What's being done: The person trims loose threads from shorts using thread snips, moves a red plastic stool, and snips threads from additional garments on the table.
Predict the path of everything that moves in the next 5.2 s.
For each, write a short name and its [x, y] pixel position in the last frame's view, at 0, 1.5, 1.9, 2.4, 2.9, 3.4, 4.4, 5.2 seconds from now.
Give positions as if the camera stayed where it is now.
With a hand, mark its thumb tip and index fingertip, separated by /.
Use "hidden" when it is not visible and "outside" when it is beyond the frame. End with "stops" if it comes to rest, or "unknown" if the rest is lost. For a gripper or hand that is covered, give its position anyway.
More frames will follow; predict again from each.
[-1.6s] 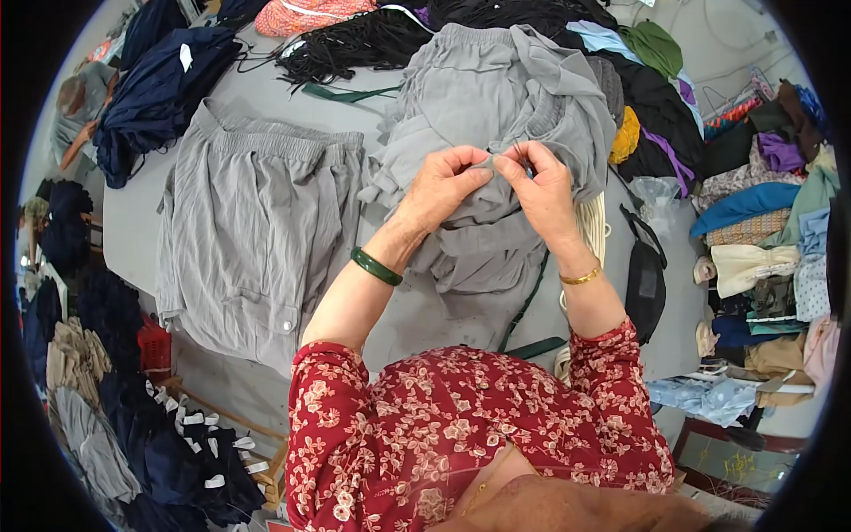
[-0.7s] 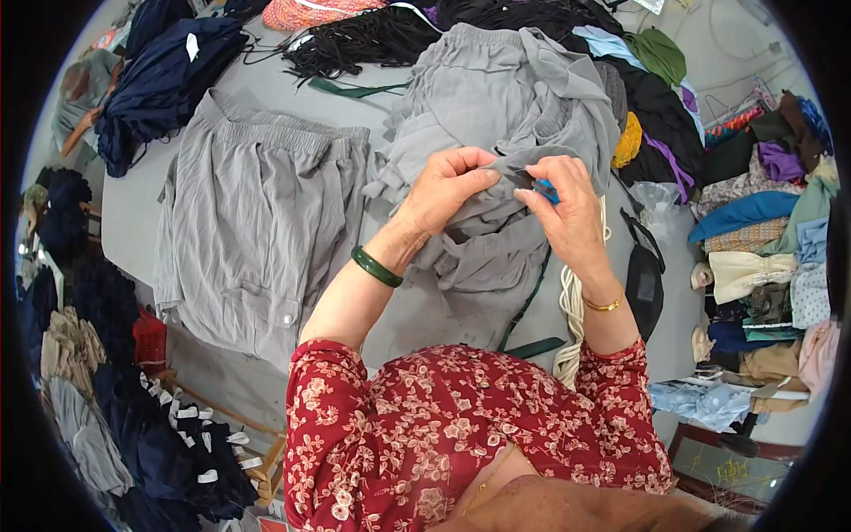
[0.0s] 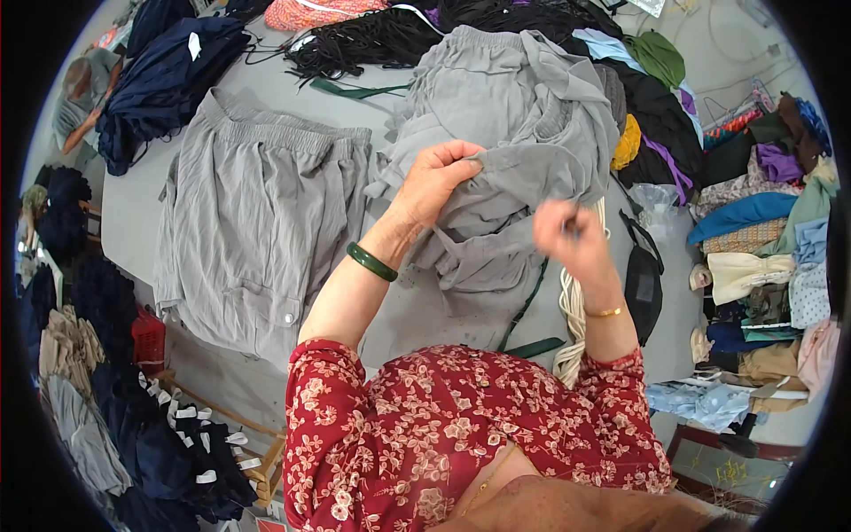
blue thread snips: [572, 227] [493, 286] [609, 236] [637, 199] [649, 226] [565, 261] hidden [556, 213]
grey cargo shorts: [505, 180] [504, 212] [505, 261] [516, 248] [527, 251] [503, 269] [535, 173] [507, 179]
left hand: [478, 165]/[487, 157] [468, 286]/[480, 273] [372, 353]/[376, 356] [461, 266]/[472, 240] [527, 249]/[526, 234] [515, 176]/[524, 166] [526, 264]/[531, 246] [482, 215]/[497, 201]
right hand: [540, 237]/[542, 237] [489, 286]/[486, 277] [579, 228]/[596, 217] [620, 183]/[621, 179] [636, 217]/[639, 207] [545, 259]/[554, 239] [653, 130]/[664, 119] [529, 210]/[545, 193]

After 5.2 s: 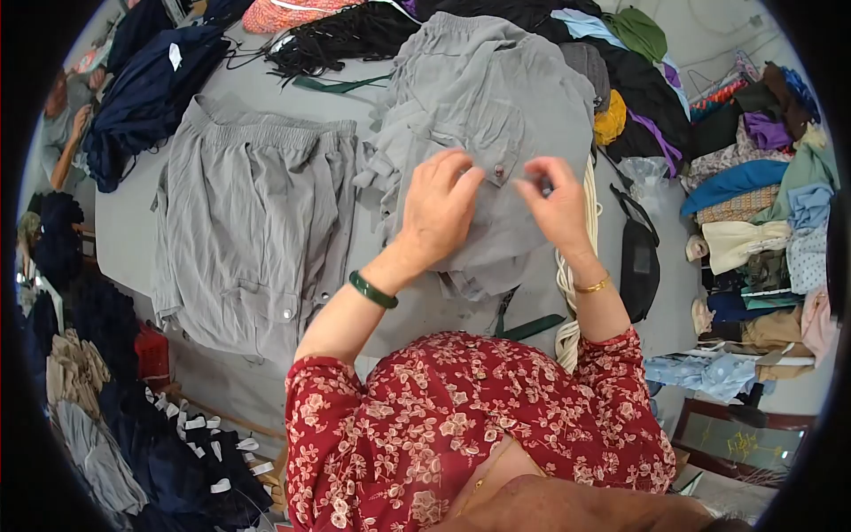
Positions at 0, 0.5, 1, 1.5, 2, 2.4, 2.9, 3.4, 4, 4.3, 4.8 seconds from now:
blue thread snips: [543, 185] [555, 189] [525, 195] [498, 188] [544, 175] [540, 183] [511, 216] [511, 209] [477, 177] [454, 134] [525, 139]
grey cargo shorts: [489, 153] [494, 158] [491, 155] [491, 155] [477, 138] [468, 139] [483, 146] [499, 155] [481, 141] [459, 132] [462, 137]
left hand: [468, 191]/[481, 175] [490, 134]/[486, 133] [487, 132]/[483, 135] [486, 133]/[481, 137] [480, 138]/[480, 131] [506, 176]/[503, 170] [486, 176]/[481, 180] [486, 178]/[480, 184] [410, 166]/[412, 181] [428, 168]/[423, 171] [432, 159]/[434, 149]
right hand: [515, 183]/[530, 165] [525, 191]/[533, 192] [498, 213]/[504, 209] [504, 187]/[497, 174] [519, 170]/[519, 172] [516, 173]/[522, 178] [517, 190]/[489, 209] [506, 180]/[486, 203] [463, 188]/[470, 170] [441, 144]/[451, 137] [503, 137]/[502, 145]

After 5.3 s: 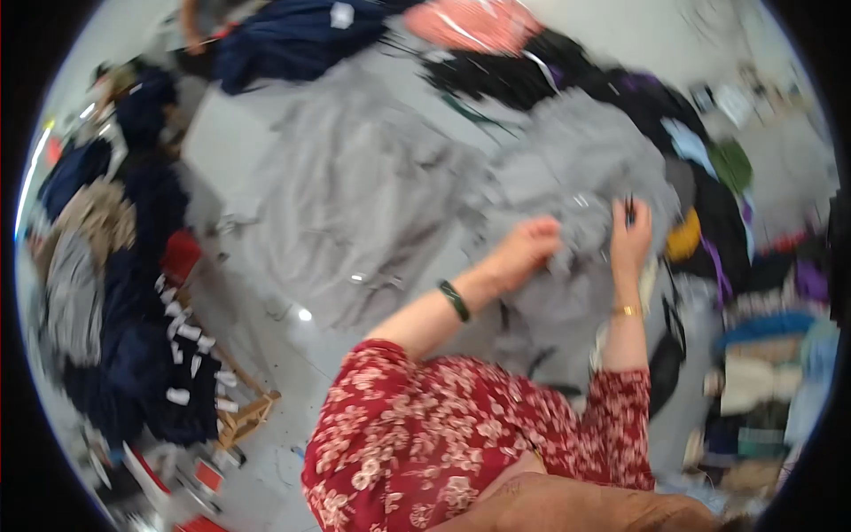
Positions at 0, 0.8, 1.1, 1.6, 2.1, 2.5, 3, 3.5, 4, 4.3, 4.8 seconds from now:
blue thread snips: [629, 213] [625, 253] [600, 271] [588, 290] [581, 300] [588, 296] [603, 309] [586, 267] [551, 244] [534, 237] [558, 243]
grey cargo shorts: [582, 206] [590, 230] [584, 226] [590, 223] [582, 222] [575, 219] [590, 225] [590, 219] [588, 210] stops
left hand: [561, 244]/[566, 236] [537, 264]/[542, 260] [535, 260]/[536, 262] [551, 236]/[542, 225] [532, 219]/[530, 223] [481, 187]/[484, 187] [532, 209]/[531, 210] [527, 237]/[526, 233] [519, 230]/[516, 235] [518, 226]/[514, 230] [522, 203]/[512, 202]
right hand: [618, 210]/[624, 210] [605, 241]/[612, 236] [595, 268]/[600, 253] [597, 285]/[593, 269] [587, 299]/[583, 278] [583, 301]/[588, 281] [591, 308]/[603, 293] [571, 270]/[584, 252] [546, 251]/[553, 236] [539, 247]/[543, 235] [546, 251]/[558, 232]

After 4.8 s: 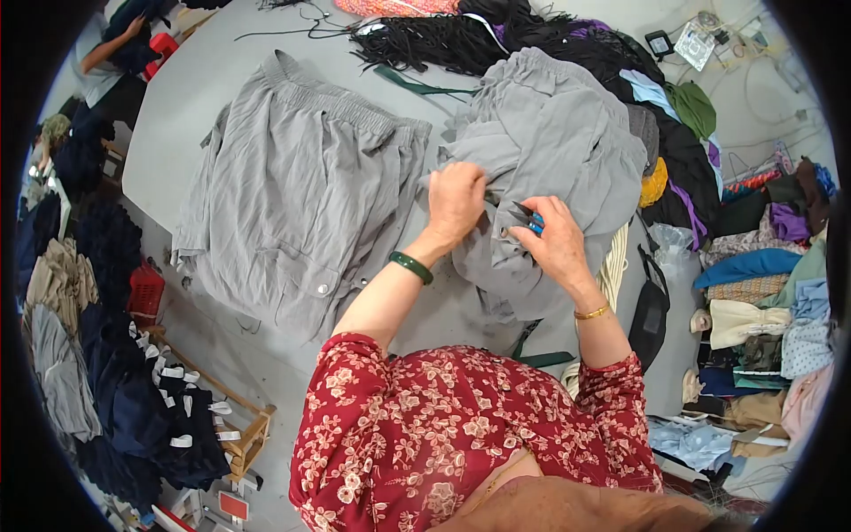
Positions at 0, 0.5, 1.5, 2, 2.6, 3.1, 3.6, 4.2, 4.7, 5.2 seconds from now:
blue thread snips: [531, 221] [519, 205] [484, 199] [528, 219] [516, 253] [637, 401] [656, 413] [717, 267] [725, 219] [648, 149]
grey cargo shorts: [552, 180] [550, 179] [549, 178] [550, 180] [557, 184] [565, 196] [543, 202] [527, 196] [568, 213] [543, 214]
left hand: [484, 179]/[474, 181] [465, 194]/[464, 200] [476, 209]/[475, 214] [462, 185]/[462, 194] [491, 169]/[482, 178] [487, 236]/[488, 212] [436, 161]/[433, 147] [523, 275]/[540, 258] [509, 237]/[523, 224] [462, 211]/[462, 204]
right hand: [519, 230]/[529, 208] [509, 213]/[521, 192] [494, 202]/[495, 185] [502, 210]/[510, 199] [498, 248]/[511, 247] [676, 441]/[642, 443] [676, 465]/[662, 464] [624, 199]/[623, 199] [736, 203]/[731, 195] [630, 132]/[628, 130]

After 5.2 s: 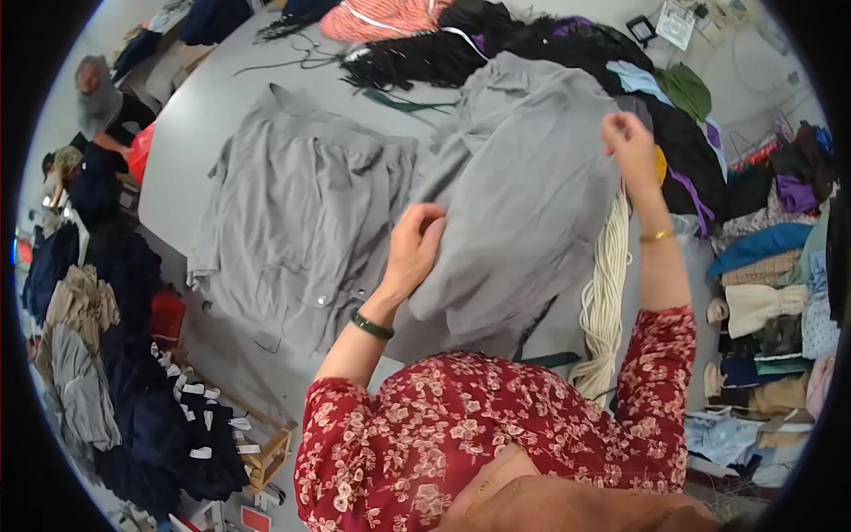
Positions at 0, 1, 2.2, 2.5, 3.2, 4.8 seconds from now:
blue thread snips: [622, 133] [535, 147] [231, 241] hidden hidden hidden
grey cargo shorts: [519, 213] [513, 202] [329, 239] [353, 207] [391, 200] hidden
red plastic stool: [140, 153] [140, 153] [140, 153] [140, 153] [184, 295] hidden
left hand: [439, 217]/[439, 211] outside/[294, 527] [210, 343]/[213, 343] [197, 318]/[204, 316] [189, 321]/[193, 312] unknown
right hand: [601, 119]/[600, 117] [526, 152]/[535, 136] [231, 243]/[227, 233] [261, 238]/[261, 219] [280, 240]/[276, 211] unknown

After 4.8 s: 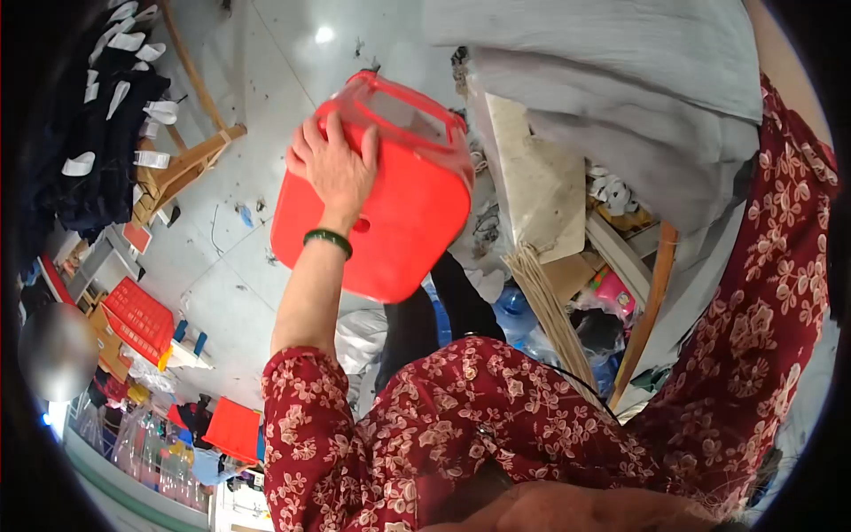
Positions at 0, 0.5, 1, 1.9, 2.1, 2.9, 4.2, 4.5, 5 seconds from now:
blue thread snips: hidden hidden [764, 210] [761, 399] [764, 310] [557, 499] [702, 409] [689, 416] [655, 429]
grey cargo shorts: hidden [647, 37] [791, 218] [791, 218] [791, 218] [791, 218] [791, 218] [750, 215] [746, 208]
red plastic stool: hidden [377, 226] [400, 234] [418, 244] [433, 233] [404, 250] [623, 528] stops

